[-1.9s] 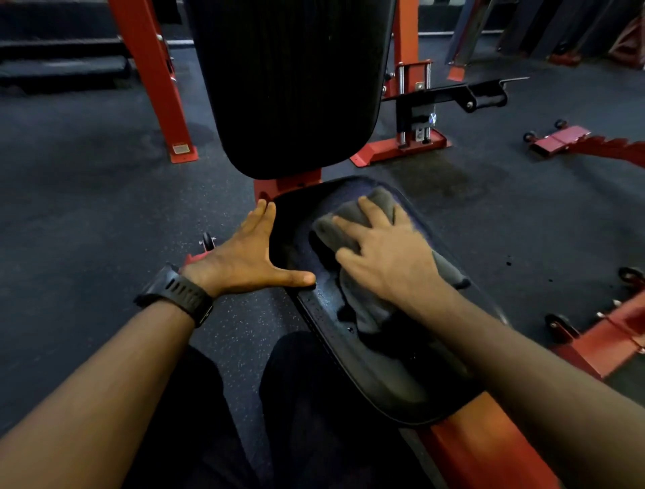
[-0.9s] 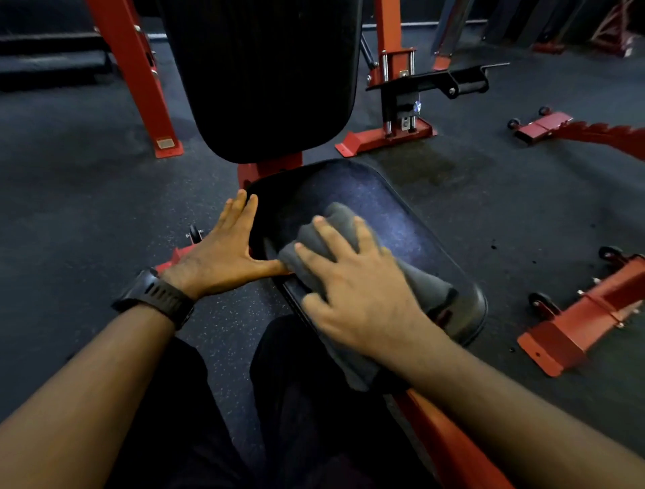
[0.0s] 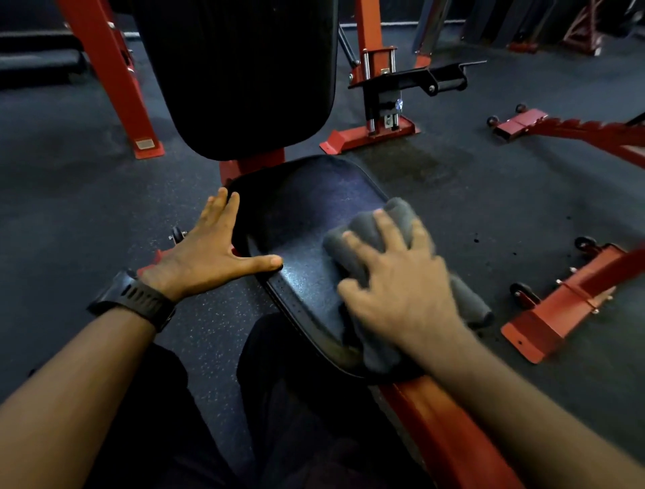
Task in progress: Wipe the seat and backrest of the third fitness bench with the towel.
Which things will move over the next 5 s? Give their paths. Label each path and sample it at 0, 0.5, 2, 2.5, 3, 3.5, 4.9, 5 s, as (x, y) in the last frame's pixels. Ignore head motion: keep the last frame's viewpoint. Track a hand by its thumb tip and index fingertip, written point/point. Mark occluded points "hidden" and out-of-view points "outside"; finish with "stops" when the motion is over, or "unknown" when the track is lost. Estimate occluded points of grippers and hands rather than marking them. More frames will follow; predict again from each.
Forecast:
dark gray towel: (398, 282) (420, 289) (339, 228) (314, 215) (331, 205) (312, 188) outside outside
left hand: (280, 264)/(236, 191) (282, 264)/(237, 191) (276, 261)/(235, 186) (275, 254)/(233, 180) (271, 254)/(227, 181) (255, 217)/(215, 134) outside outside
right hand: (347, 280)/(348, 231) (363, 285)/(369, 234) (294, 225)/(285, 199) (269, 209)/(258, 186) (285, 197)/(277, 173) (278, 174)/(267, 144) outside outside

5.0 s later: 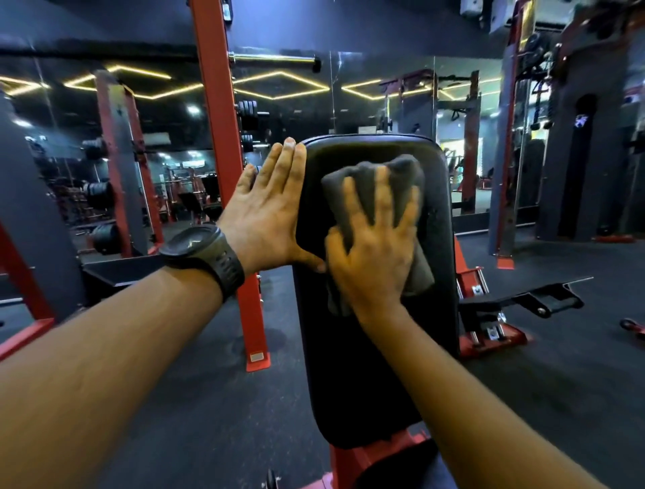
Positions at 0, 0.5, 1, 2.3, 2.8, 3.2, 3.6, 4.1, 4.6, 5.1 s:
dark gray towel: (377, 230) (394, 232) (395, 262) (373, 202) (362, 195) (362, 270) (382, 310) (356, 322) (397, 333) (421, 326)
left hand: (331, 265)/(301, 142) (333, 267)/(302, 144) (330, 284)/(301, 153) (329, 304)/(293, 173) (326, 317)/(292, 186) (325, 312)/(294, 189) (335, 323)/(297, 196) (334, 327)/(301, 215) (330, 345)/(301, 215) (334, 353)/(302, 224)
right hand: (334, 226)/(353, 178) (354, 219)/(375, 175) (357, 250)/(376, 205) (338, 194)/(346, 148) (319, 197)/(316, 146) (311, 275)/(321, 225) (342, 303)/(357, 263) (311, 317)/(325, 275) (364, 315)/(387, 275) (400, 302)/(434, 276)

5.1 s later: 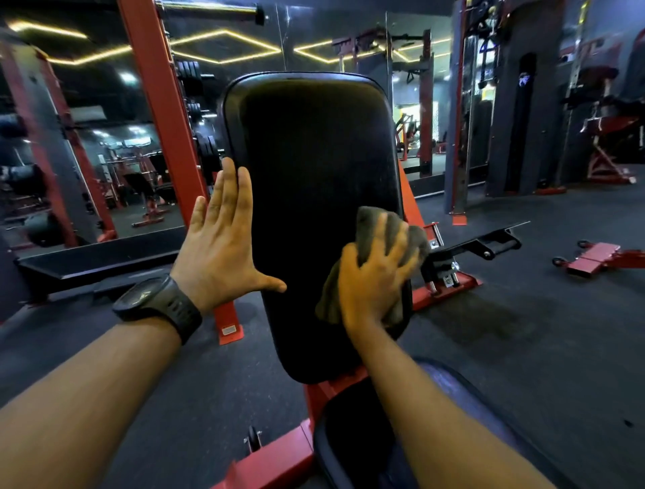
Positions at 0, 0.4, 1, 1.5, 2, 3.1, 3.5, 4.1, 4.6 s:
dark gray towel: (373, 264) (389, 251) (339, 308) (327, 338) (311, 342) (352, 317) (383, 326) (388, 274) (368, 204)
left hand: (289, 294)/(243, 166) (290, 293)/(244, 172) (291, 300)/(245, 183) (291, 308)/(249, 191) (299, 308)/(252, 199) (298, 331)/(258, 218) (299, 328)/(254, 218) (298, 321)/(256, 215) (295, 318)/(256, 216)
right hand: (352, 244)/(383, 216) (376, 231)/(401, 206) (308, 294)/(325, 256) (301, 321)/(325, 288) (288, 322)/(308, 291) (335, 291)/(356, 266) (386, 307)/(411, 298) (389, 252)/(414, 239) (350, 181)/(368, 150)

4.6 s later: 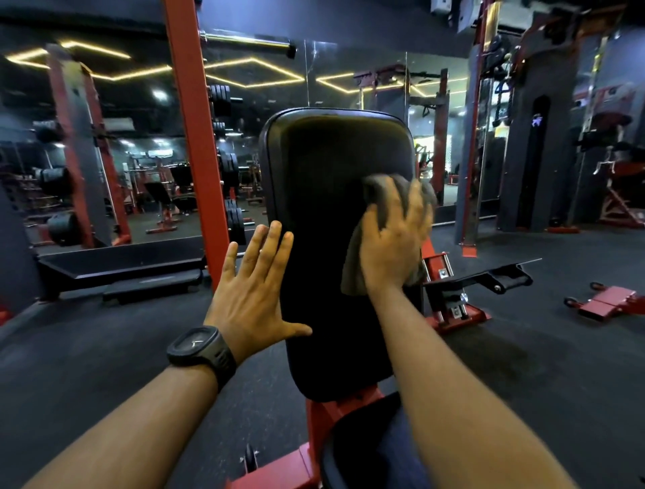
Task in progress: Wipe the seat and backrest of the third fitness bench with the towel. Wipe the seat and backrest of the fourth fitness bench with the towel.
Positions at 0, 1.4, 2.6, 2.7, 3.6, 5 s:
dark gray towel: (389, 232) (382, 229) (136, 216) (103, 182) outside (395, 14)
left hand: (313, 334)/(285, 235) (315, 258)/(272, 151) (132, 175)/(154, 177) (91, 148)/(109, 145) outside outside
right hand: (374, 209)/(392, 183) (359, 204)/(386, 176) (152, 172)/(159, 139) (120, 139)/(159, 109) outside outside

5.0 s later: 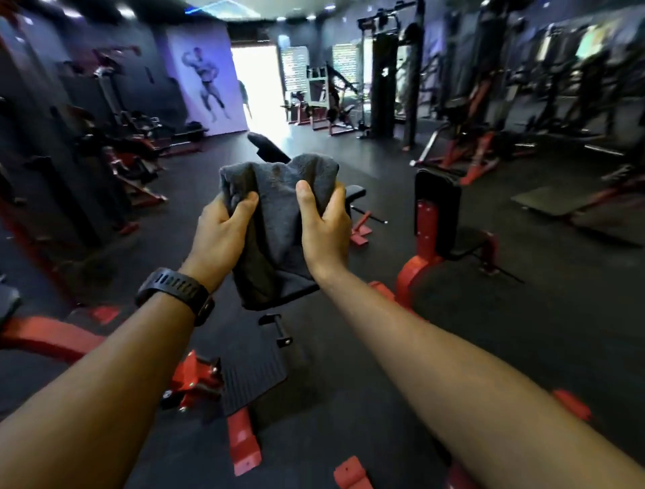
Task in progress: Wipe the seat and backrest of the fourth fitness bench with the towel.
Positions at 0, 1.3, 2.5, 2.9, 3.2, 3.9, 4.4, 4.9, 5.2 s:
dark gray towel: (277, 227) (449, 129) (482, 163) (462, 197) (459, 223) (452, 245) (448, 243) (452, 242) (456, 234)
left hand: (252, 192)/(259, 191) (444, 109)/(450, 111) (470, 155)/(469, 160) (452, 194)/(448, 196) (454, 224)/(446, 227) (467, 250)/(445, 251) stops
right hand: (302, 183)/(312, 186) (460, 109)/(481, 110) (486, 152)/(491, 157) (460, 188)/(463, 193) (452, 215)/(453, 219) (452, 246)/(440, 246) (447, 245)/(435, 244) (453, 245)/(441, 244) (454, 239)/(446, 234)

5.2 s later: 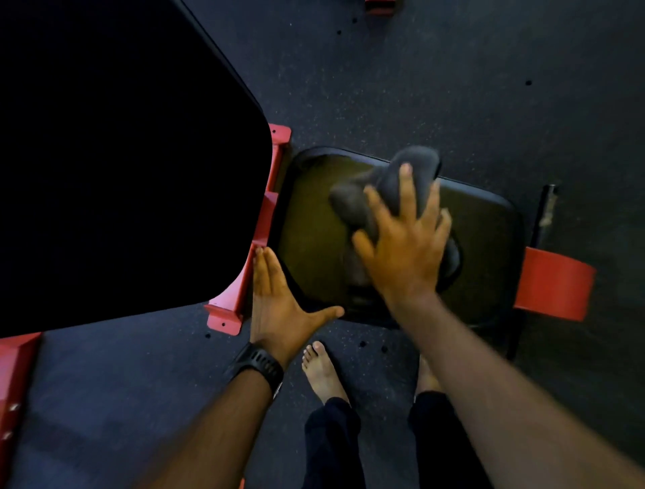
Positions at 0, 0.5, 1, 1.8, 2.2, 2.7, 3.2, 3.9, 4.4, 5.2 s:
dark gray towel: (395, 224) (394, 222) (418, 240) (391, 221) (396, 262) (397, 265) (415, 289) (356, 263) (338, 271) (311, 268)
left hand: (339, 305)/(261, 247) (344, 308)/(264, 249) (346, 308)/(265, 249) (355, 307)/(267, 253) (353, 309)/(268, 252) (354, 308)/(268, 252) (350, 304)/(267, 253) (342, 320)/(269, 265) (343, 306)/(271, 266) (270, 262)/(248, 240)
right hand: (356, 234)/(372, 191) (348, 228)/(368, 184) (372, 243)/(399, 198) (356, 235)/(361, 186) (347, 266)/(365, 218) (349, 269)/(368, 221) (365, 277)/(412, 242) (335, 295)/(318, 259) (320, 302)/(306, 273) (273, 257)/(247, 230)

